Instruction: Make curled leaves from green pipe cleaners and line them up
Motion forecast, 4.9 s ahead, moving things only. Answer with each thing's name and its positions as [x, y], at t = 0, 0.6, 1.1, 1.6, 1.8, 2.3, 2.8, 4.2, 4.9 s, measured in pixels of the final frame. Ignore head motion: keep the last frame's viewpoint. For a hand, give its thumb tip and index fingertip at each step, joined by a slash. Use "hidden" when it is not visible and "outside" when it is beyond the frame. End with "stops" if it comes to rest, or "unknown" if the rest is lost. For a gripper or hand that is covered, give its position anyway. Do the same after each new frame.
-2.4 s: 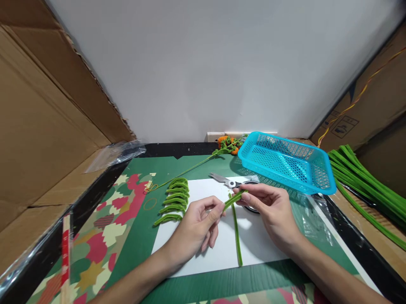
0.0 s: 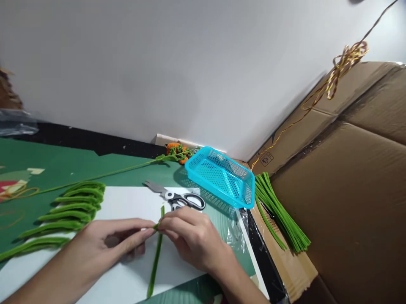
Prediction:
folded green pipe cleaner: [157, 227] [151, 218] [129, 207] [129, 208] [122, 208] [120, 209] [118, 212] [126, 233] [117, 254]
black and white scissors: [171, 197] [172, 203] [178, 195] [181, 196] [175, 205] [176, 220] [176, 208] [167, 217] [161, 224]
right hand: [166, 230]/[154, 234] [186, 216]/[182, 198] [186, 211]/[194, 192] [211, 196]/[172, 207] [217, 199]/[165, 224] [166, 237]/[173, 209] [187, 218]/[183, 198] [193, 226]/[179, 205] [184, 230]/[175, 205]

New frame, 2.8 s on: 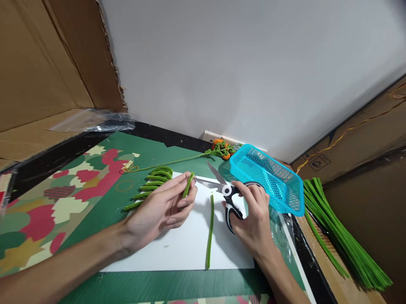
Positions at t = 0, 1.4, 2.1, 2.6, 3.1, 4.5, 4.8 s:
folded green pipe cleaner: [188, 186] [193, 203] [190, 216] [187, 226] [204, 211] [205, 205] [204, 203]
black and white scissors: [228, 192] [221, 198] [220, 202] [218, 210] [217, 215] [217, 214] [217, 212]
left hand: [192, 181]/[190, 192] [208, 189]/[204, 193] [210, 197]/[207, 203] [209, 204]/[214, 193] [207, 210]/[204, 227] [212, 206]/[207, 222] [211, 203]/[210, 217]
right hand: [233, 203]/[232, 184] [239, 211]/[228, 190] [232, 213]/[228, 189] [229, 223]/[224, 203] [228, 228]/[225, 211] stops

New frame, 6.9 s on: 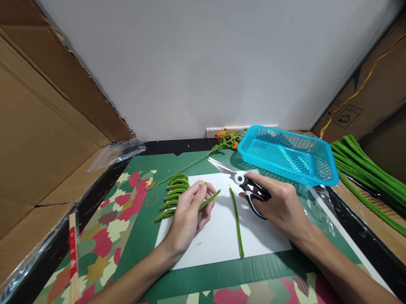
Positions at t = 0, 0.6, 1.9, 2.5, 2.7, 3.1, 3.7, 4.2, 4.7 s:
folded green pipe cleaner: [208, 200] [196, 182] [189, 197] [189, 197] [189, 198] [188, 197] [189, 181] [185, 191] [184, 195]
black and white scissors: [241, 179] [236, 187] [236, 190] [236, 190] [237, 190] [239, 195] [242, 201] [240, 191] [240, 192]
left hand: [210, 184]/[214, 195] [199, 178]/[200, 191] [196, 178]/[195, 194] [197, 178]/[195, 195] [198, 178]/[195, 196] [199, 178]/[194, 197] [197, 177]/[198, 193] [197, 178]/[197, 191] [197, 181]/[194, 193]
right hand: [251, 192]/[242, 178] [257, 197]/[241, 183] [259, 197]/[243, 185] [259, 197]/[243, 185] [260, 199]/[242, 187] [246, 207]/[241, 205] [243, 237]/[246, 221] [249, 200]/[239, 191] [251, 201]/[240, 191]

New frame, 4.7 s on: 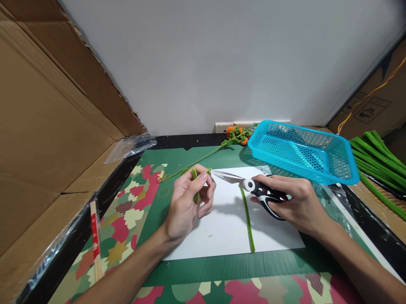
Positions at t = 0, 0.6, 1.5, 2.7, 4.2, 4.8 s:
folded green pipe cleaner: [197, 186] [197, 189] [198, 192] [198, 192] [219, 184] [220, 186]
left hand: [209, 173]/[206, 185] [208, 173]/[204, 187] [209, 175]/[205, 189] [211, 175]/[208, 191] [218, 176]/[212, 186] [219, 176]/[212, 185]
right hand: [262, 195]/[251, 185] [265, 195]/[252, 183] [267, 193]/[253, 183] [256, 202]/[252, 182] [278, 188]/[259, 177] [278, 188]/[259, 177]

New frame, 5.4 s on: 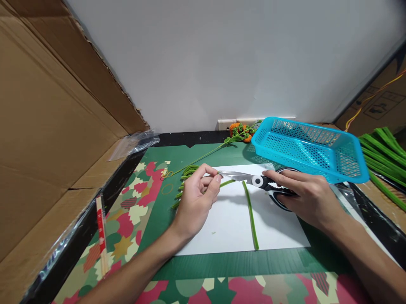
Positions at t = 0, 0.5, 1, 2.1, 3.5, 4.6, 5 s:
folded green pipe cleaner: [223, 183] [219, 196] [222, 198] [224, 197] [223, 207] [223, 212] [233, 190]
black and white scissors: [259, 182] [260, 181] [260, 180] [254, 190] [253, 172] [250, 172] [247, 171]
left hand: [223, 175]/[217, 182] [221, 172]/[215, 179] [223, 174]/[216, 182] [218, 174]/[212, 180] [231, 177]/[229, 181] [230, 182]/[239, 189] [236, 189]/[240, 185]
right hand: [283, 185]/[264, 174] [283, 185]/[265, 173] [283, 185]/[264, 173] [259, 208]/[257, 201] [267, 185]/[259, 170] [265, 182]/[257, 172] [257, 190]/[248, 178]

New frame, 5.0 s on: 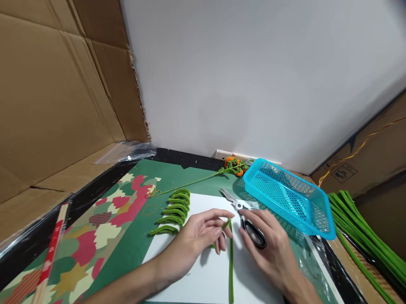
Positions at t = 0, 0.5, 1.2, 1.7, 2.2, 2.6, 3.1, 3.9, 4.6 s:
folded green pipe cleaner: [225, 225] [239, 235] [238, 225] [238, 231] [230, 239] [229, 239] [230, 232] [234, 235] [233, 236]
left hand: [230, 226]/[232, 221] [234, 237]/[229, 238] [238, 240]/[233, 252] [236, 242]/[231, 255] [226, 240]/[227, 250] [228, 238]/[227, 248] [229, 226]/[223, 239] [238, 237]/[234, 240] [239, 241]/[239, 240]
right hand: [246, 230]/[239, 215] [246, 235]/[240, 237] [241, 228]/[244, 220] [237, 228]/[232, 221] [237, 243]/[220, 229] [234, 246]/[218, 241] [236, 239]/[236, 225] [240, 242]/[236, 249] [242, 243]/[239, 252]

